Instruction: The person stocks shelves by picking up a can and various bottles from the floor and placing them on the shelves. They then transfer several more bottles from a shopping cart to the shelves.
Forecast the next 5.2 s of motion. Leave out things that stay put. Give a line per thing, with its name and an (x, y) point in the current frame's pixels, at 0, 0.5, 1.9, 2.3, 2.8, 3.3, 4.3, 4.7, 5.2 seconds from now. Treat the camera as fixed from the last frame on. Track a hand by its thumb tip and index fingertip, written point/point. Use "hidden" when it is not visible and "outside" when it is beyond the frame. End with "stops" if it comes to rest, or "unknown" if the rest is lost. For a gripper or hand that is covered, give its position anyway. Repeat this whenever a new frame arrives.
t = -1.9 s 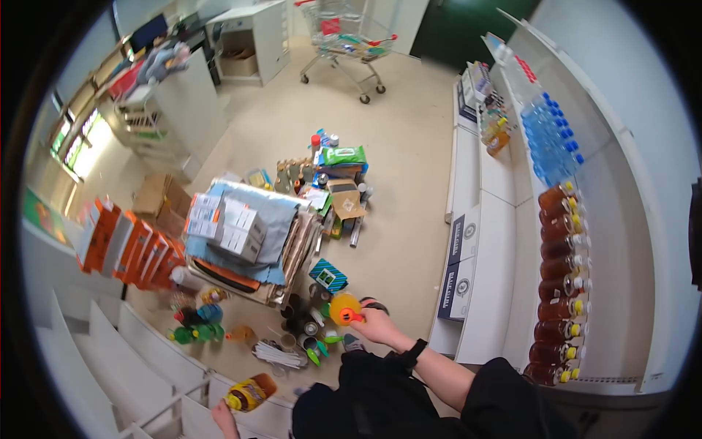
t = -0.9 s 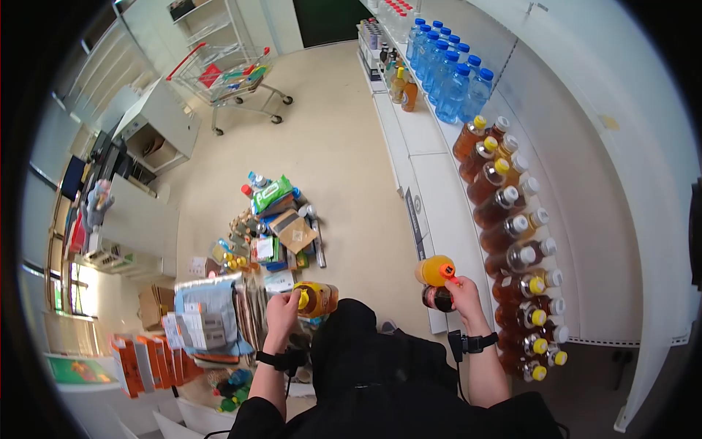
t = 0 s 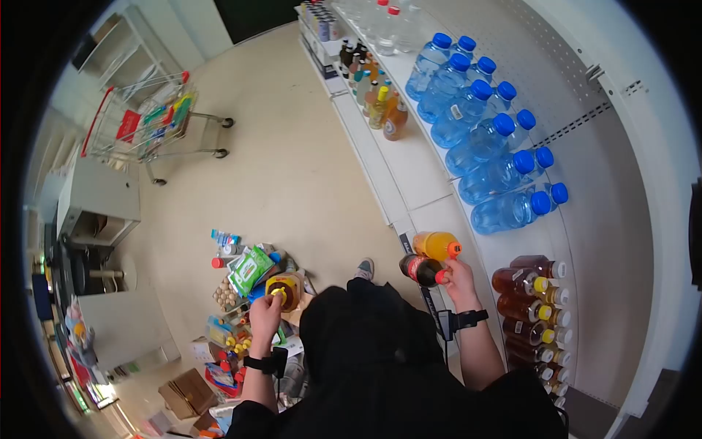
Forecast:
large iced tea bottle with yellow label: (284, 291) (321, 232) (393, 343) (407, 357) (480, 381) (506, 391) (501, 383) (495, 372) (492, 359)
orange soda bottle: (437, 246) (458, 273) hidden hidden hidden hidden hidden (508, 367) (508, 367)
cola bottle with red label: (422, 270) (435, 289) (483, 374) stops
left hand: (278, 292)/(276, 306) (311, 240)/(301, 249) (358, 312)/(350, 326) (384, 320)/(367, 330) (457, 354)/(443, 355) (499, 351)/(488, 355) (480, 362)/(497, 340) (481, 349)/(491, 329) (472, 342)/(483, 331)
right hand: (445, 258)/(448, 259) (463, 293)/(463, 291) (505, 374)/(507, 369) (506, 374)/(509, 369) (509, 374)/(510, 372) (478, 389)/(483, 394) (463, 368)/(472, 380) (424, 369)/(429, 376) (398, 357)/(400, 364)

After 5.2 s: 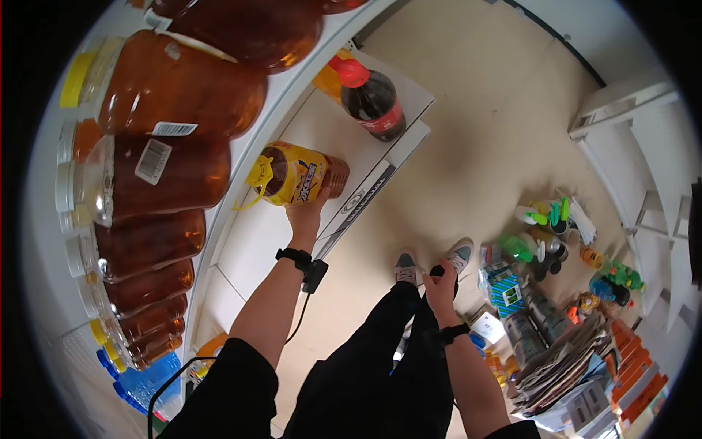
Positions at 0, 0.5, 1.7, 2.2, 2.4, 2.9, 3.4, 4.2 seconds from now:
large iced tea bottle with yellow label: (298, 175) (343, 151) (381, 162) stops
left hand: (329, 188)/(303, 174) (365, 171)/(338, 153) (405, 282)/(400, 264) (541, 258)/(541, 251) (560, 280)/(562, 274) (610, 196)/(608, 198) (631, 185)/(627, 185) (672, 260)/(667, 261)
right hand: (424, 275)/(441, 259) (437, 298)/(454, 284) (486, 326)/(497, 321) (502, 349)/(508, 347) (529, 334)/(536, 333) (592, 271)/(592, 279) (602, 264)/(599, 276) (668, 299)/(660, 321)

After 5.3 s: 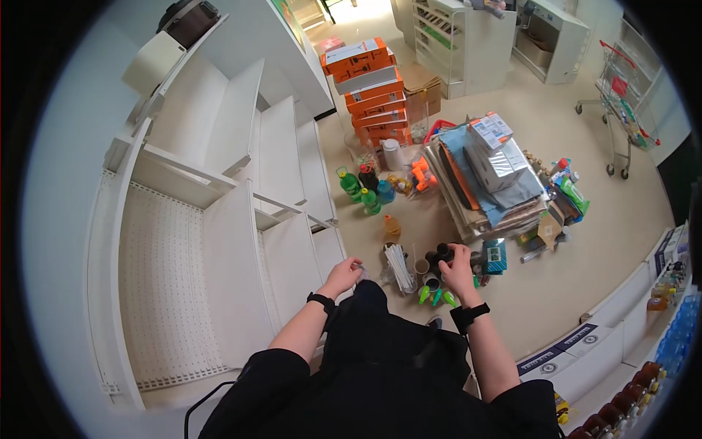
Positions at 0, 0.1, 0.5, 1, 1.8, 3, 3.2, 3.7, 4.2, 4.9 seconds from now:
large dark cola bottle with red handle: (367, 179) (367, 179) (367, 179) (367, 179) (381, 184) (526, 381) (542, 372) (563, 346) (560, 353) (542, 351)
large green soda bottle with yellow cap: (350, 183) (350, 183) (350, 183) (350, 183) (335, 200) (535, 308) (553, 302) (544, 286) stops
left hand: (359, 270)/(359, 263) (354, 257)/(354, 250) (339, 192)/(337, 183) (341, 173)/(338, 164) (324, 184)/(325, 193) (557, 298)/(543, 297) (572, 299)/(561, 297) (548, 286)/(542, 286) (543, 281)/(545, 272) (556, 356)/(578, 348)
right hand: (443, 261)/(451, 246) (433, 254)/(440, 238) (381, 197)/(386, 191) (365, 166)/(370, 167) (369, 180)/(378, 185) (554, 391)/(545, 396) (568, 381)/(560, 389) (578, 352)/(576, 359) (579, 357)/(576, 363) (585, 376)/(587, 380)

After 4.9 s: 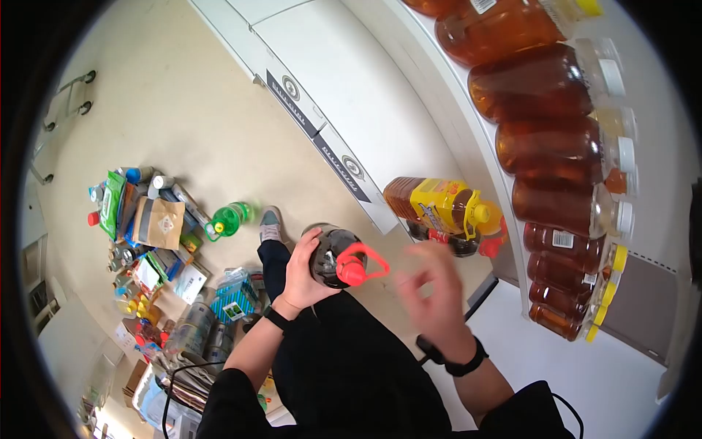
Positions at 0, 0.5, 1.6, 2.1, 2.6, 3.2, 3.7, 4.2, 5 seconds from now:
large iced tea bottle with yellow label: (439, 205) (433, 203) (388, 119) stops
large dark cola bottle with red handle: (335, 257) (302, 278) (345, 256) (427, 211) (421, 210) (439, 193) (455, 188) stops
left hand: (344, 281)/(319, 237) (309, 299)/(282, 256) (351, 287)/(344, 234) (429, 235)/(432, 188) (399, 234)/(383, 194) (397, 211)/(400, 189) (414, 205)/(423, 178) (421, 206)/(424, 180) (381, 232)/(385, 210)
right hand: (397, 278)/(409, 252) (466, 210)/(480, 197) (445, 226)/(457, 209) (442, 260)/(464, 235) (439, 230)/(461, 210) (483, 196)/(481, 195) (498, 209)/(498, 210) (510, 249)/(508, 246) (429, 262)/(439, 255)

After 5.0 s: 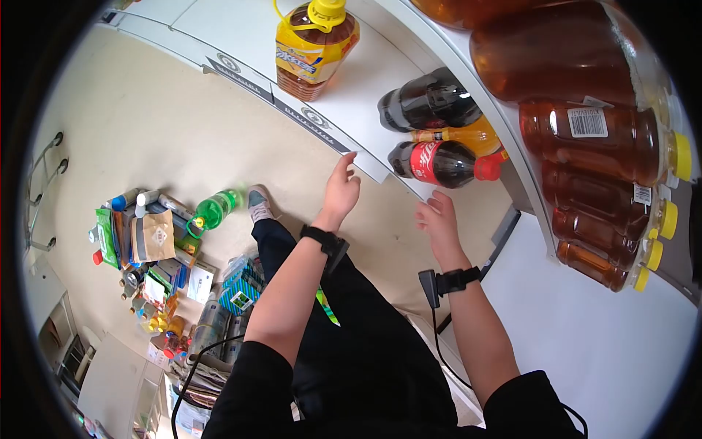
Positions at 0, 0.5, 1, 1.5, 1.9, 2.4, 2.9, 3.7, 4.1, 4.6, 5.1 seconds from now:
large iced tea bottle with yellow label: (314, 47) (314, 47) (314, 47) (339, 72) (392, 122) (399, 128) (409, 137) (414, 132) stops
large dark cola bottle with red handle: (430, 103) (429, 99) (421, 88) stops
left hand: (354, 179)/(353, 153) (400, 129)/(396, 101) (340, 111)/(301, 100) (351, 103)/(301, 68) (378, 151)/(354, 105) (345, 149)/(366, 115) (352, 165)/(362, 137) (357, 165)/(364, 131) (360, 169)/(366, 133) (197, 226)/(177, 219) (206, 220)/(212, 224)
right hand: (419, 203)/(433, 192) (426, 224)/(435, 211) (415, 228)/(423, 214) (398, 214)/(408, 192) (402, 147)/(448, 111) (413, 145)/(442, 112) (441, 130)/(458, 115) (449, 128)/(464, 111) (444, 140)/(465, 115) (382, 214)/(382, 194) (294, 222)/(288, 200)

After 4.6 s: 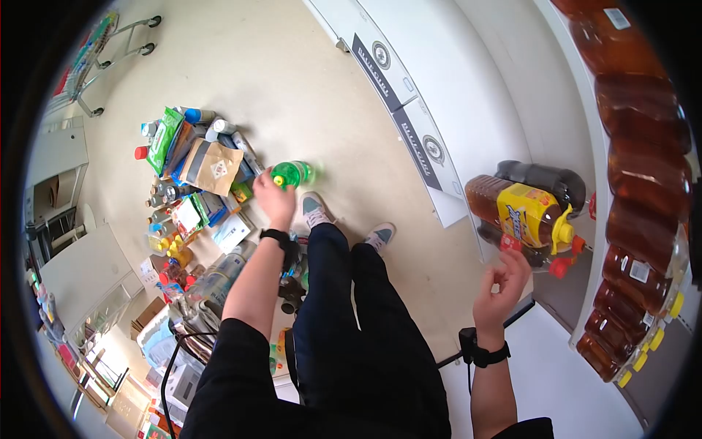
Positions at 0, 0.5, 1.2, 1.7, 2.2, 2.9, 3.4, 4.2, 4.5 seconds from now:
large green soda bottle with yellow cap: (292, 175) (292, 173) (476, 119) (468, 82) (450, 154) (514, 137) (502, 129) (513, 154) (513, 152)
left hand: (286, 186)/(269, 168) (286, 182)/(287, 189) (623, 260)/(579, 246) (334, 80)/(520, 35) (435, 158)/(507, 160) (552, 120)/(552, 128) (532, 149)/(547, 138) (522, 177)/(551, 155) (522, 175)/(551, 154)
right hand: (491, 268)/(502, 254) (429, 242)/(435, 224) (450, 190)/(469, 124) (484, 27)/(567, 48) (488, 116)/(544, 138) (546, 106)/(569, 148) (468, 121)/(476, 156) (469, 141)/(477, 169) (470, 137)/(477, 168)

